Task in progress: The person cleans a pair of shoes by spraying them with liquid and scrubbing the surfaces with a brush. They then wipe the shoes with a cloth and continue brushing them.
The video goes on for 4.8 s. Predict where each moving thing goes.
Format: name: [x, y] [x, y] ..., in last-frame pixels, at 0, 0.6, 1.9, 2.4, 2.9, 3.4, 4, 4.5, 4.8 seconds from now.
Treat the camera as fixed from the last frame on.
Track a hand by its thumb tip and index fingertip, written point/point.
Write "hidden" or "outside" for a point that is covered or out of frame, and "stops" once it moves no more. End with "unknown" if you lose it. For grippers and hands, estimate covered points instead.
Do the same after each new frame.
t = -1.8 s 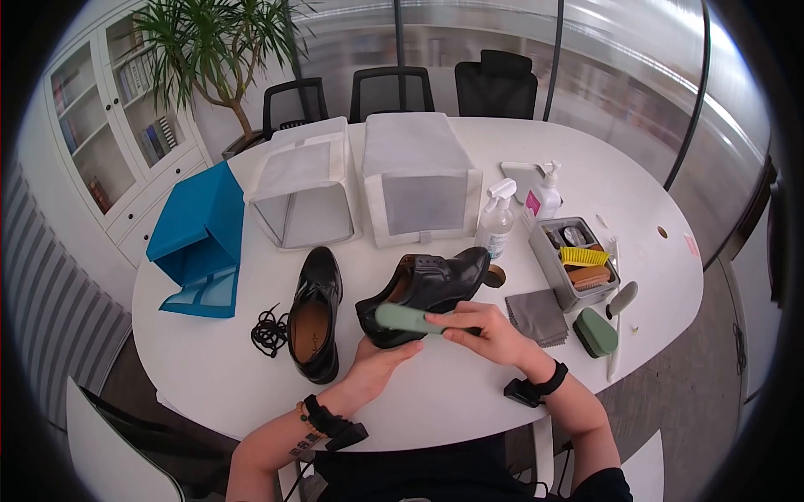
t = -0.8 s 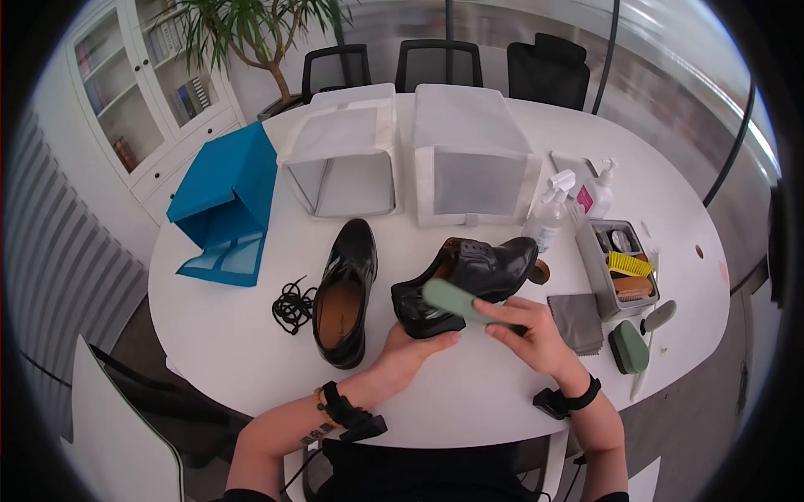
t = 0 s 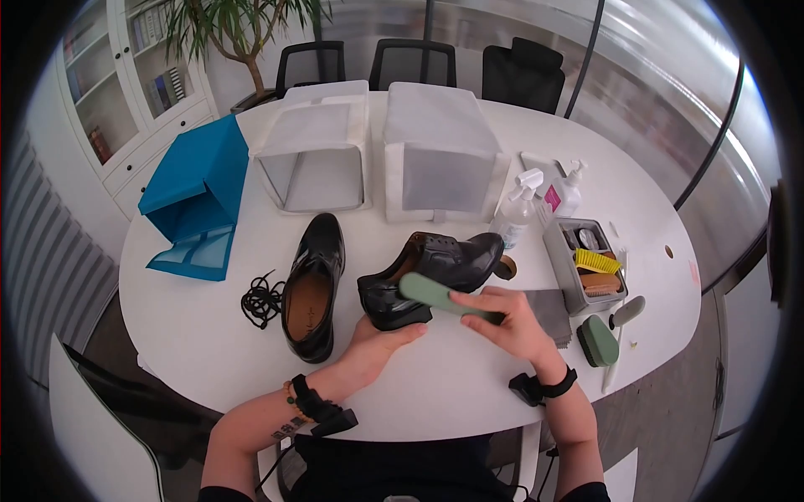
green long-handled shoe brush: [445, 297] [441, 318] [475, 274] [476, 283] [490, 281] [508, 270] [512, 258] [504, 260] [505, 258]
right hand: [466, 326]/[451, 298] [470, 333]/[453, 306] [487, 306]/[479, 275] [493, 305]/[485, 276] [507, 304]/[497, 279] [525, 287]/[516, 263] [524, 282]/[518, 259] [517, 285]/[511, 261] [517, 281]/[513, 257]

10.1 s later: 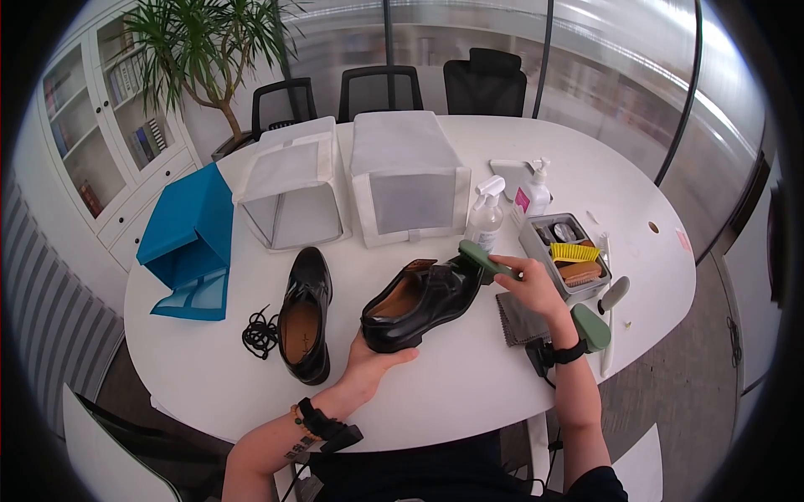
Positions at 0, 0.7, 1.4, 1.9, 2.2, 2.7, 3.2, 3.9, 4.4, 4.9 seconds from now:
green long-handled shoe brush: [487, 261] [482, 267] [481, 265] [477, 268] [484, 264] [474, 267] [482, 264] [473, 269] [482, 265] [473, 268]

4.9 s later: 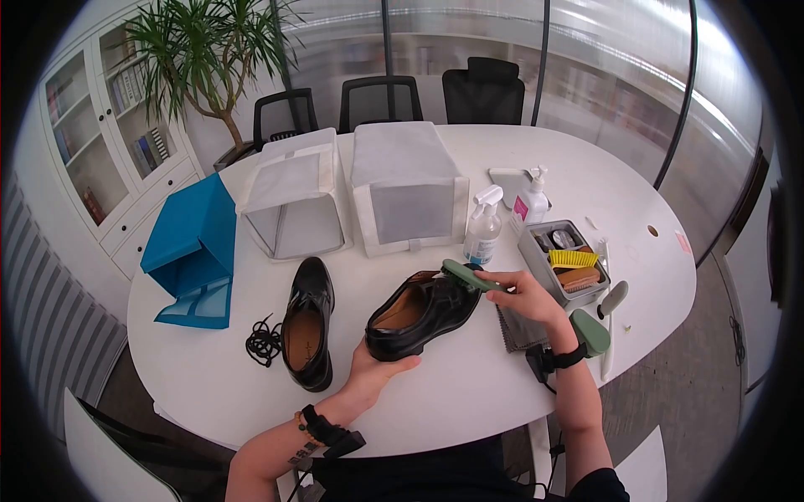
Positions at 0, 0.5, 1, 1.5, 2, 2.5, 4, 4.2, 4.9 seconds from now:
black leather shoe: [425, 310] [424, 311] [424, 309] [419, 314] [418, 320] [423, 330] [415, 328] [417, 329] [420, 346]
green long-handled shoe brush: [472, 276] [478, 273] [476, 276] [469, 276] [477, 273] [477, 276] [468, 284] [480, 275] [439, 330]
left hand: [418, 361]/[401, 331] [418, 362]/[402, 331] [409, 359]/[397, 325] [357, 313]/[385, 310] [361, 314]/[388, 314] [375, 324]/[396, 319] [358, 313]/[385, 308] [363, 315]/[389, 310] [382, 330]/[402, 321]
right hand: [491, 294]/[481, 272] [490, 295]/[481, 272] [492, 292]/[482, 271] [485, 294]/[474, 273] [487, 292]/[478, 269] [490, 295]/[480, 271] [487, 301]/[474, 276] [491, 295]/[481, 271] [464, 341]/[443, 320]

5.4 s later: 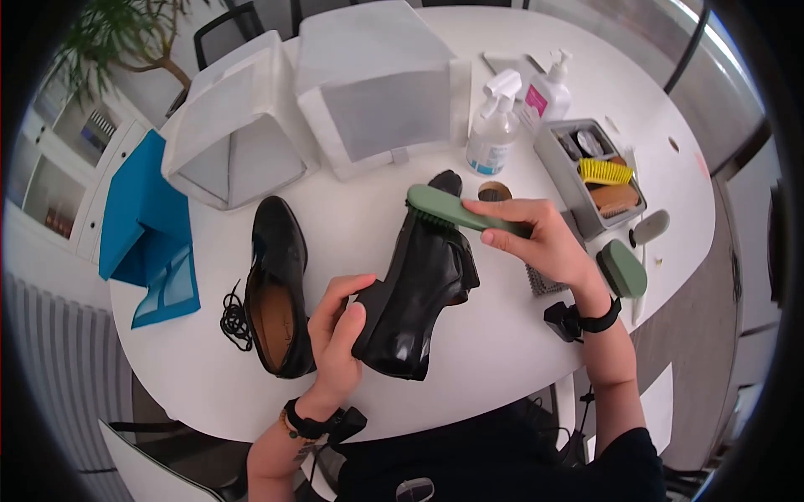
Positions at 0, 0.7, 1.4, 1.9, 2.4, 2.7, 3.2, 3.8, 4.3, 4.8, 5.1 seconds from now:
black leather shoe: [416, 284] [422, 267] [418, 261] [422, 259] [417, 254] [410, 267] [399, 262] [413, 270] [432, 265] [409, 278] [404, 279]
green long-handled shoe brush: [461, 215] [467, 203] [468, 215] [470, 227] [464, 210] [467, 209] [481, 187] [473, 209] [467, 305] [445, 338] [459, 322]
left hand: [360, 308]/[376, 282] [360, 308]/[371, 281] [361, 303]/[372, 277] [358, 304]/[373, 279] [345, 294]/[366, 271] [326, 293]/[353, 272] [313, 280]/[341, 266] [323, 292]/[353, 277] [376, 300]/[391, 275] [372, 309]/[385, 285] [371, 311]/[388, 287]
right hand: [485, 239]/[468, 205] [489, 233]/[473, 196] [492, 240]/[472, 206] [498, 253]/[475, 221] [489, 245]/[470, 209] [492, 236]/[475, 198] [496, 219]/[484, 183] [501, 235]/[481, 197] [508, 325]/[481, 287] [477, 377]/[447, 345] [484, 363]/[460, 333]

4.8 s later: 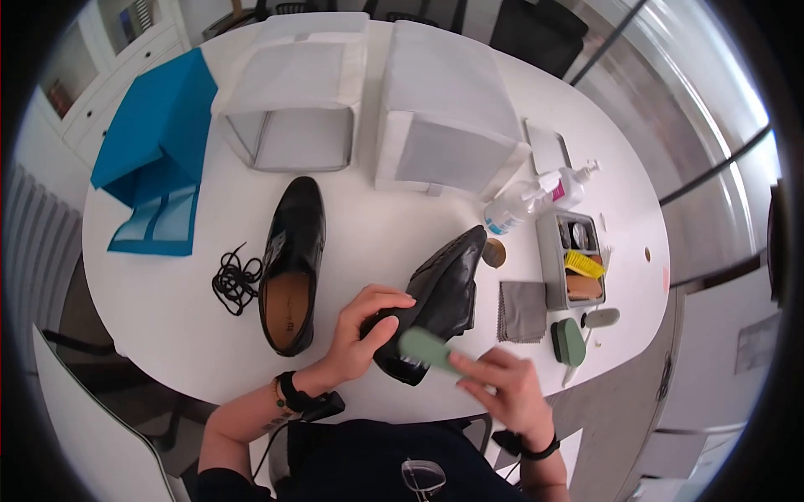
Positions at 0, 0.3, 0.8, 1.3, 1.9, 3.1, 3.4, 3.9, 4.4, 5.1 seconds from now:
green long-handled shoe brush: [443, 356] [455, 347] [434, 378] [462, 331] [456, 321] [475, 301] [473, 299] [425, 360] [460, 309] [463, 320]
left hand: [394, 319]/[409, 303] [393, 321]/[409, 304] [395, 318]/[411, 306] [390, 318]/[403, 304] [384, 310]/[398, 299] [381, 308]/[397, 297] [383, 310]/[399, 299] [381, 308]/[397, 297] [384, 312]/[397, 301] [390, 318]/[396, 298]
right hand: [457, 391]/[447, 363] [463, 382]/[456, 356] [459, 392]/[447, 365] [467, 367]/[464, 332] [463, 353]/[463, 317] [476, 340]/[481, 306] [482, 343]/[479, 308] [458, 375]/[445, 343] [470, 349]/[468, 312] [469, 356]/[470, 319]

